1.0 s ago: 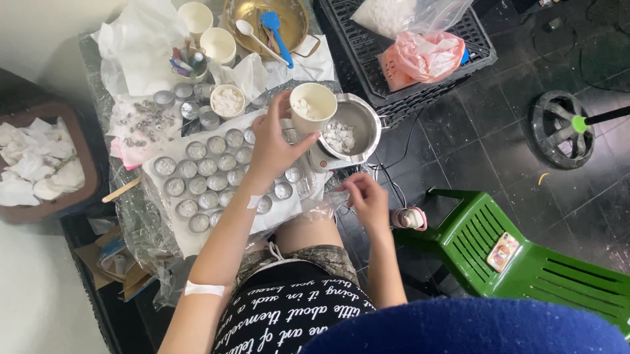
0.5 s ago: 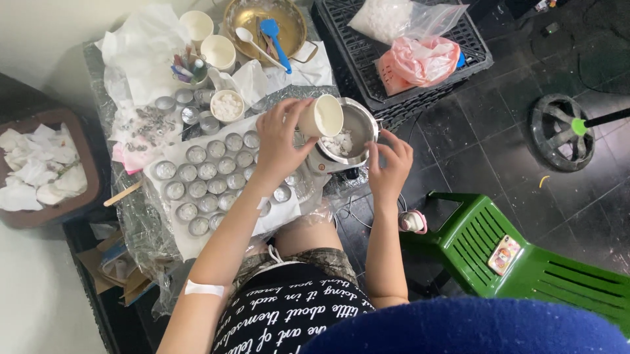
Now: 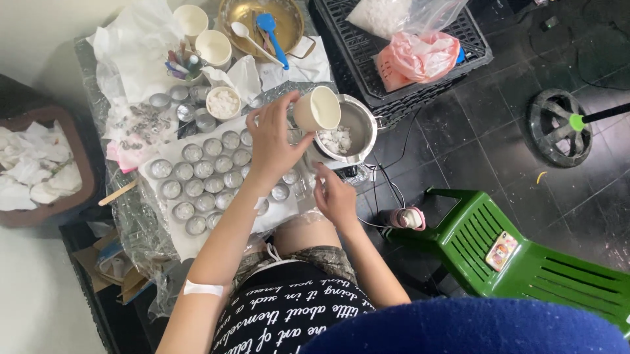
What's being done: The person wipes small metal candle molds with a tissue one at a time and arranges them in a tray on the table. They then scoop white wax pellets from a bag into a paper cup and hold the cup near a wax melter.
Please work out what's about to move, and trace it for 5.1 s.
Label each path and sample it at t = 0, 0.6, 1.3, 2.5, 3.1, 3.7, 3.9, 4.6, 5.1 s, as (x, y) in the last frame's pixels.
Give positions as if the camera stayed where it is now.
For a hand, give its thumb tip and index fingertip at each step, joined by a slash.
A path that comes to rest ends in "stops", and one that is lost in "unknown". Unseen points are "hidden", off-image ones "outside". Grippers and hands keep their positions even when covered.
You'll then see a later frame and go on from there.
white paper cup: (318, 110) (318, 112) (329, 121) (320, 111) (323, 113) (357, 137) (361, 131) (357, 134) (362, 122)
left hand: (314, 135)/(295, 94) (314, 136)/(293, 94) (324, 145)/(313, 109) (319, 137)/(302, 97) (321, 140)/(304, 99) (342, 159)/(339, 122) (331, 145)/(322, 143) (310, 131)/(302, 125) (311, 132)/(302, 136)
right hand: (320, 182)/(320, 179) (305, 183)/(312, 171) (365, 141)/(365, 129) (382, 162)/(387, 154) (349, 173)/(362, 171) (339, 155)/(368, 117) (351, 148)/(380, 106) (353, 142)/(371, 105) (354, 137)/(374, 114)

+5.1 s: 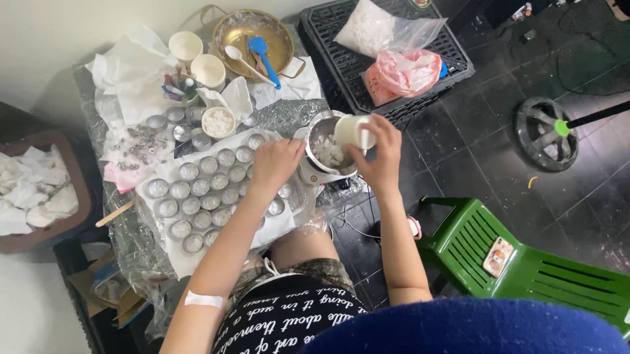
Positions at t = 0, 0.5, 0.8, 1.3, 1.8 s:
white paper cup: (353, 133) (358, 136) (347, 140) (349, 139) (342, 140)
left hand: (305, 144)/(296, 148) (305, 146)/(295, 150) (305, 148)/(296, 152) (319, 154)/(305, 126) (342, 169)/(334, 116)
right hand: (346, 147)/(364, 125) (345, 153)/(359, 133) (342, 155)/(359, 139) (344, 152)/(363, 138) (338, 155)/(356, 137)

